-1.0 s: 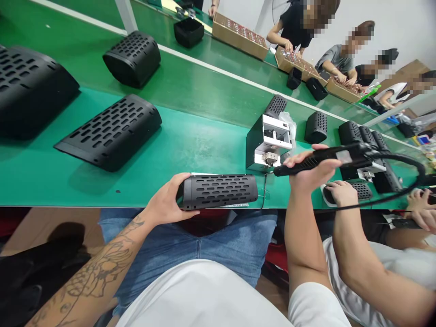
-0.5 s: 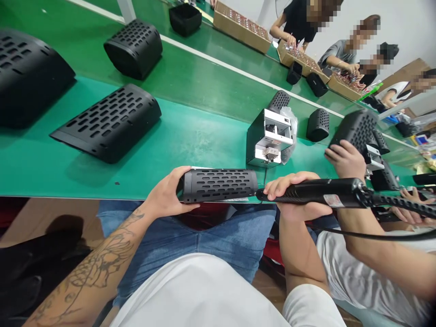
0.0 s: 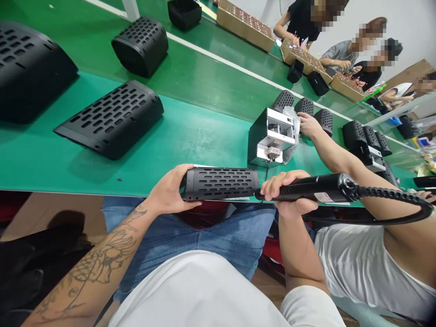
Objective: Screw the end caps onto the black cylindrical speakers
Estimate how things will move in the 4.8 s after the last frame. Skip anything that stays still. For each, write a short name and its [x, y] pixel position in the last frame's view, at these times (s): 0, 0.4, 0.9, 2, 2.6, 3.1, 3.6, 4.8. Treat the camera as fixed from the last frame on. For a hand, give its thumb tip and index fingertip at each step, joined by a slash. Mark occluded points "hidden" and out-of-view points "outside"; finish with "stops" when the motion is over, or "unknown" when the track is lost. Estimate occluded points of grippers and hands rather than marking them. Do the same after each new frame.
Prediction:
black electric screwdriver: [310, 189] [309, 187] [322, 143] [315, 145] [301, 200] [276, 191] [317, 191] hidden
black cylindrical speaker: [221, 183] [221, 184] [220, 183] [222, 183] [219, 184] [215, 184] [220, 184] [207, 186]
right hand: [314, 206]/[282, 187] [326, 203]/[288, 182] [349, 136]/[319, 132] [328, 138]/[306, 137] [324, 242]/[266, 189] [270, 232]/[245, 189] [350, 210]/[289, 176] unknown

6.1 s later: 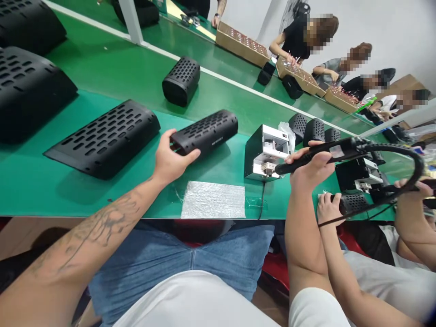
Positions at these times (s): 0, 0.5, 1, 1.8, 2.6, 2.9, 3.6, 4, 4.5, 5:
black electric screwdriver: [319, 155] [312, 157] [322, 177] [352, 259] [308, 240] [309, 211] [311, 168] [308, 233] [272, 235] [272, 231]
black cylindrical speaker: [206, 133] [235, 97] [237, 109] stops
black cylindrical speaker: [181, 81] [181, 81] [192, 80] [217, 201] [218, 203] [218, 206] [216, 202] [219, 201] stops
left hand: [196, 152]/[175, 131] [235, 112]/[226, 103] [207, 75]/[197, 88] [190, 217]/[210, 192] [192, 218]/[210, 194] [192, 219]/[210, 197] [194, 219]/[194, 185] [198, 218]/[197, 187] stops
right hand: [326, 150]/[311, 145] [325, 157]/[300, 153] [340, 191]/[305, 167] [403, 310]/[322, 230] [314, 284]/[275, 231] unknown

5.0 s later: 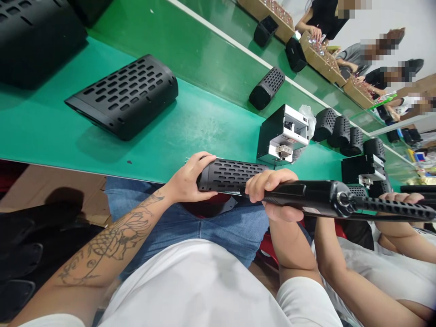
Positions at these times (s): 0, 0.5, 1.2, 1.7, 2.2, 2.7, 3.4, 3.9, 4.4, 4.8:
black electric screwdriver: [303, 196] [339, 143] [346, 194] [270, 192] [262, 190] [292, 185] [336, 145] [347, 189] [329, 184] [330, 191]
black cylindrical speaker: [234, 177] [233, 177] [234, 177] [227, 176] [226, 176] [228, 177] [224, 176] [228, 171] stops
left hand: [215, 190]/[217, 157] [214, 189]/[216, 158] [216, 193]/[218, 159] [217, 193]/[218, 159] [217, 193]/[218, 158] [221, 199]/[206, 170] [228, 196]/[247, 174] [236, 186]/[248, 161] stops
right hand: [298, 229]/[258, 188] [356, 136]/[334, 134] [374, 231]/[321, 170] [266, 237]/[237, 180] [247, 230]/[220, 187] [308, 225]/[252, 177] [351, 141]/[326, 137] [360, 212]/[316, 177] [332, 200]/[300, 180] [331, 211]/[299, 188]

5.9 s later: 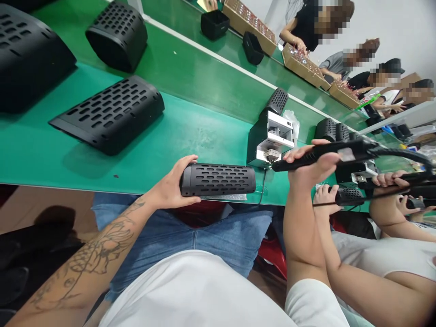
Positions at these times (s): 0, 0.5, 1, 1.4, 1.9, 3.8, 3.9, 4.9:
black electric screwdriver: [324, 155] [277, 187] [268, 187] [327, 165] [311, 146] [237, 191] [239, 181] [311, 160]
black cylindrical speaker: [219, 180] [220, 179] [220, 180] [220, 180] [223, 183] [219, 182] [219, 182] [226, 80]
left hand: [200, 197]/[195, 156] [201, 197]/[198, 158] [201, 197]/[197, 155] [201, 198]/[188, 153] [204, 200]/[199, 159] [209, 203]/[205, 161] [205, 203]/[204, 167] [226, 92]/[212, 79]
right hand: [345, 152]/[315, 146] [278, 206]/[251, 180] [256, 210]/[240, 189] [332, 169]/[302, 151] [328, 140]/[306, 139] [209, 226]/[201, 190] [239, 210]/[219, 180] [329, 152]/[308, 154]

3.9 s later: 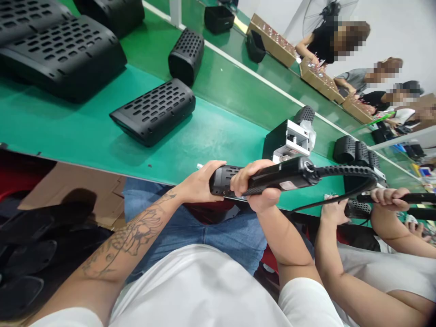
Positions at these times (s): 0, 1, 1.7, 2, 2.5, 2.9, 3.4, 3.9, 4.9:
black electric screwdriver: [276, 177] [329, 168] [338, 171] [346, 166] [345, 155] [334, 156] [343, 204] [334, 196] [350, 162]
black cylindrical speaker: [237, 181] [251, 87] [270, 96] stops
black cylindrical speaker: [187, 55] [187, 55] [229, 52] [232, 135] [242, 182] stops
left hand: [224, 199]/[226, 165] [248, 99]/[236, 86] [249, 95]/[232, 64] [212, 149]/[221, 115] [213, 192]/[235, 171] [215, 192]/[219, 161] stops
right hand: [280, 200]/[252, 176] [347, 162]/[326, 163] [344, 171]/[327, 161] [351, 161]/[337, 155] [350, 149]/[331, 147] [344, 151]/[324, 150] [359, 224]/[323, 193] [330, 209]/[307, 193] [370, 160]/[345, 154]

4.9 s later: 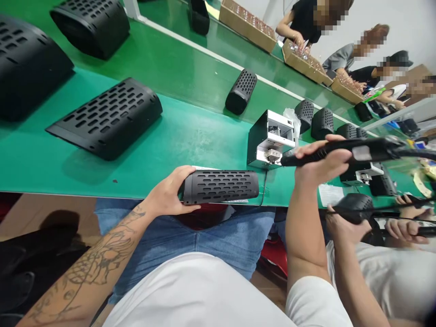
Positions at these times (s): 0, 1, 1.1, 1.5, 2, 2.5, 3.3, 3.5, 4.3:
black electric screwdriver: [334, 153] [284, 199] [281, 199] [275, 202] [335, 153] [327, 154] [335, 166] [334, 165] [321, 149]
left hand: [198, 203]/[197, 169] [201, 204]/[198, 168] [201, 204]/[198, 168] [202, 205]/[199, 168] [200, 203]/[199, 169] [201, 203]/[199, 169] [170, 175]/[173, 179] [171, 176]/[177, 178] [198, 205]/[196, 167]
right hand: [355, 149]/[327, 143] [279, 227]/[252, 191] [276, 228]/[251, 195] [257, 229]/[242, 198] [342, 155]/[311, 139] [341, 147]/[318, 143] [353, 163]/[331, 153] [353, 160]/[331, 153] [324, 143]/[310, 141]

